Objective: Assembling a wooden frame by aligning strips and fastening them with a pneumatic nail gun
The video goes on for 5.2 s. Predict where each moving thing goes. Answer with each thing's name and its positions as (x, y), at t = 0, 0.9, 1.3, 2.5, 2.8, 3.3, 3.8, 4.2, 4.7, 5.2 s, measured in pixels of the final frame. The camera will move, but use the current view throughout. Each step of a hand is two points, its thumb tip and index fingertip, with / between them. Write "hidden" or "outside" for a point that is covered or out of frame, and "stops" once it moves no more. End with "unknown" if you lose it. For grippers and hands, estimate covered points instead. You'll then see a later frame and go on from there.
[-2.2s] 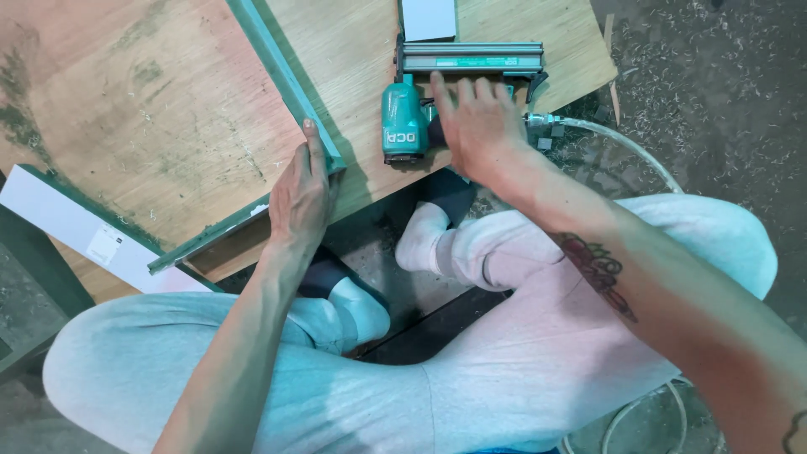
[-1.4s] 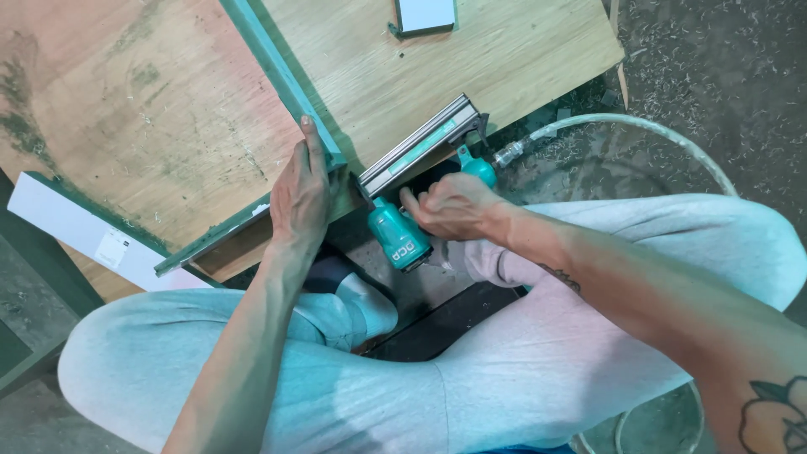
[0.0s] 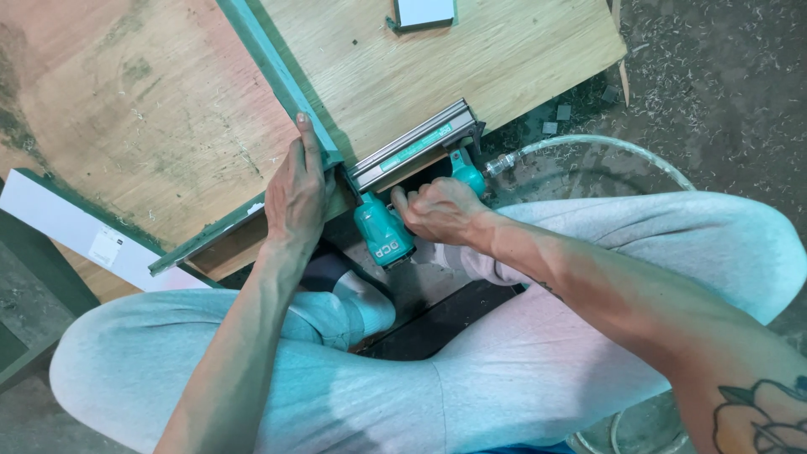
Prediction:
teal pneumatic nail gun: (411, 187) (414, 189) (413, 183) (413, 181) (414, 179) (416, 180) (463, 118) (520, 52) (525, 38) outside
left hand: (325, 168)/(303, 118) (327, 161)/(306, 113) (324, 160)/(307, 110) (321, 162)/(308, 109) (322, 161)/(307, 110) (326, 160)/(310, 110) (333, 161)/(293, 106) (349, 140)/(280, 93) (361, 142)/(279, 99) (409, 209)/(376, 159)
right hand: (412, 205)/(414, 208) (414, 207)/(412, 205) (415, 203)/(399, 188) (412, 200)/(411, 197) (413, 200)/(413, 198) (419, 204)/(410, 190) (464, 173)/(446, 114) (496, 94)/(511, 40) (494, 92)/(532, 13) (520, 51)/outside

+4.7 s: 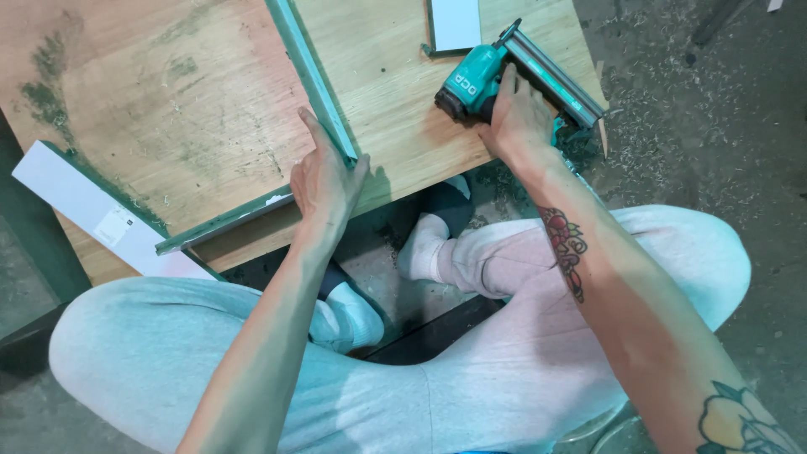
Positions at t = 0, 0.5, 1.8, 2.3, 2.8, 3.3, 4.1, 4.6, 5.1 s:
teal pneumatic nail gun: (508, 83) (520, 45) (672, 73) (633, 63) (658, 58) (730, 55) outside (544, 87) (523, 39)
left hand: (362, 158)/(293, 112) (404, 218)/(377, 172) (556, 155)/(572, 58) (516, 149)/(488, 113) (547, 143)/(533, 55) (559, 148)/(561, 44) (597, 147)/outside (486, 170)/(464, 163) (458, 133)/(436, 100)
right hand: (481, 126)/(515, 64) (504, 95)/(531, 31) (668, 89)/(677, 111) (644, 72)/(648, 108) (647, 95)/(647, 132) (700, 108)/(682, 143) (803, 86)/outside (561, 77)/(554, 87) (568, 162)/(571, 155)

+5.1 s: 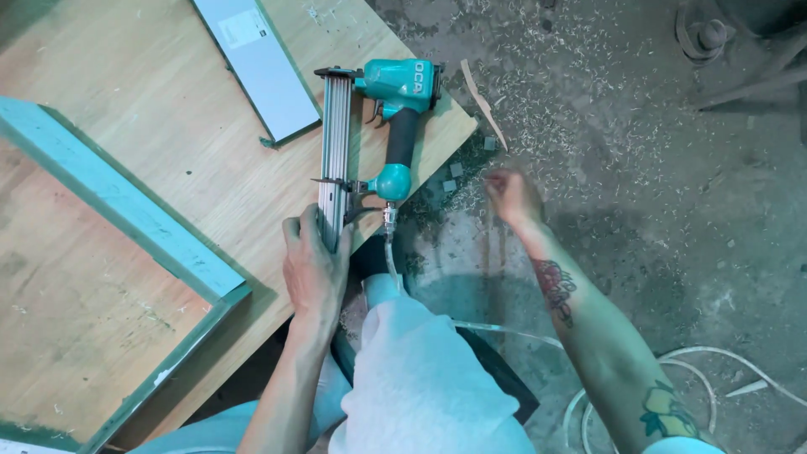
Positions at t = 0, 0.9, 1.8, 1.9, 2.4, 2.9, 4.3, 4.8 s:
teal pneumatic nail gun: (376, 124) (403, 136) (381, 107) (381, 108) (380, 103) (387, 100) (365, 106) (374, 121)
short strip of brad nails: hidden (465, 187) (343, 96) (343, 95) (342, 88) hidden (324, 75) (336, 86)
left hand: (352, 231)/(318, 207) (398, 213)/(369, 187) (336, 106)/(339, 112) (336, 102)/(337, 111) (331, 103)/(345, 89) (346, 94)/(341, 75) (311, 115)/(330, 84) (322, 135)/(336, 104)
right hand: (486, 188)/(488, 180) (458, 201)/(480, 180) (381, 139)/(383, 126) (382, 141)/(383, 126) (380, 143)/(379, 132) (385, 148)/(383, 127) (438, 191)/(442, 182) (452, 199)/(461, 192)

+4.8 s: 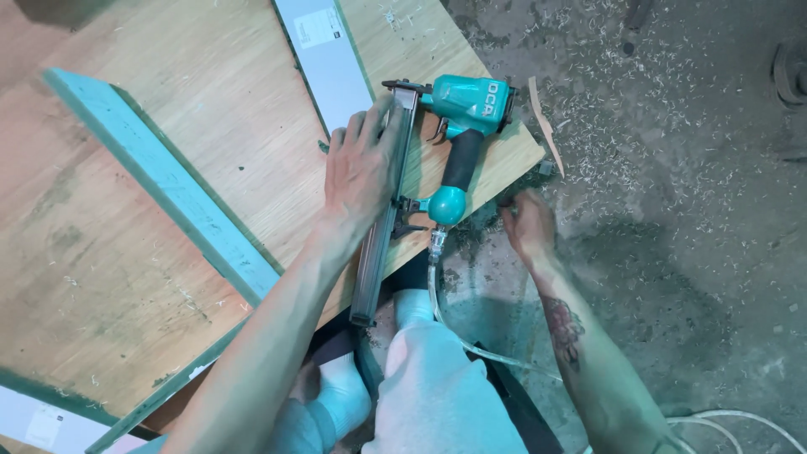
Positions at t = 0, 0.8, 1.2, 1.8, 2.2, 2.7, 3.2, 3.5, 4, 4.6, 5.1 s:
teal pneumatic nail gun: (441, 134) (442, 127) (442, 127) (442, 127) (442, 127) (442, 127) (442, 127) (442, 127) (442, 127) (442, 163) (441, 155)
short strip of brad nails: hidden (399, 143) (387, 117) (402, 112) (404, 115) (405, 105) (410, 109) (405, 108) (403, 127) stops
left hand: (383, 141)/(402, 109) (404, 151)/(412, 124) (400, 112)/(408, 114) (400, 109)/(398, 132) (387, 117)/(394, 122) (389, 118)/(402, 113) (390, 120)/(400, 114) (395, 146)/(411, 129) (369, 165)/(380, 143) (375, 230)/(382, 204) (384, 225)/(387, 199)
right hand: (500, 214)/(509, 207) (413, 140)/(407, 141) (433, 127)/(432, 119) (438, 127)/(431, 122) (437, 128)/(433, 124) (437, 130)/(430, 126) (438, 132)/(431, 128) (491, 159)/(485, 148) (546, 214)/(553, 204) (547, 229)/(548, 216) (554, 200)/(560, 195)

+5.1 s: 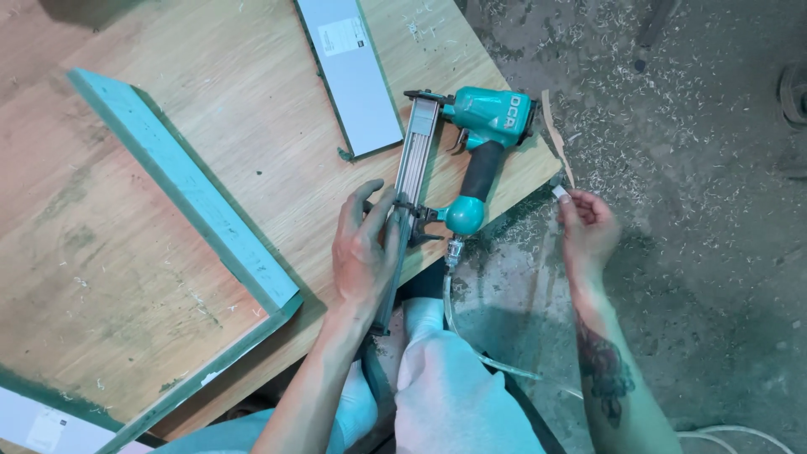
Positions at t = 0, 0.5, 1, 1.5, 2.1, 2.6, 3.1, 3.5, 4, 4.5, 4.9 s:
teal pneumatic nail gun: (459, 145) (463, 130) (463, 127) (466, 136) (451, 132) (467, 138) (470, 141) (466, 140) (460, 134) (467, 119) (467, 119)
short strip of brad nails: (559, 192) (424, 124) (420, 120) (426, 122) stops
short strip of brad nails: hidden hidden hidden hidden hidden (562, 182) (553, 178) (430, 153) (418, 147) (416, 133) hidden
left hand: (397, 216)/(400, 190) (414, 156)/(408, 130) (415, 151)/(412, 124) (408, 158)/(420, 133) (378, 191)/(375, 156) (424, 166)/(429, 141) (424, 166)/(435, 138) (405, 179)/(407, 150) (411, 178)/(418, 151) (412, 160)/(423, 146) (417, 124)/(426, 127)
right hand: (561, 198)/(567, 193) (436, 133)/(437, 128) (433, 126)/(434, 120) (466, 141)/(466, 133) (545, 185)/(545, 166) (558, 191)/(568, 182) (564, 183)/(570, 177) (442, 155)/(439, 146) (432, 145)/(423, 141) (466, 142)/(458, 132) (469, 144)/(464, 132)

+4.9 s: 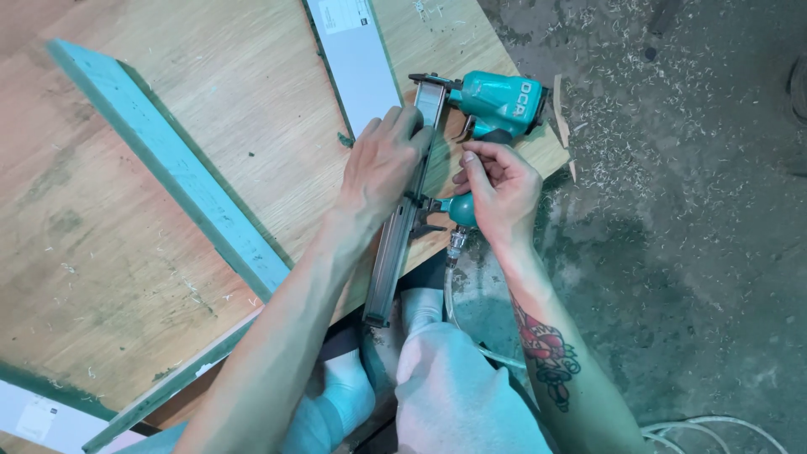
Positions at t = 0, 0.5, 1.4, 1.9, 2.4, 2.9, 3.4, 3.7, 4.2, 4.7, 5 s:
teal pneumatic nail gun: (465, 130) (465, 130) (465, 130) (485, 150) (479, 173) (534, 219) (491, 221) (503, 241) (594, 176) (428, 191) (396, 225)
left hand: (416, 137)/(425, 140) (434, 137)/(419, 132) (418, 150)/(421, 155) (415, 332)/(394, 288) (421, 314)/(420, 271) (448, 309)/(442, 267) (363, 297)/(392, 229) (362, 301)/(385, 219) (327, 346)/(318, 335) (290, 338)/(267, 265) (288, 330)/(281, 277)
right hand: (469, 159)/(463, 146) (471, 158)/(466, 149) (481, 170)/(478, 160) (507, 176)/(540, 151) (489, 181)/(508, 184) (530, 221)/(536, 235) (493, 208)/(502, 222) (503, 220)/(513, 234) (571, 190)/(592, 193) (438, 230)/(392, 160) (406, 249)/(367, 225)

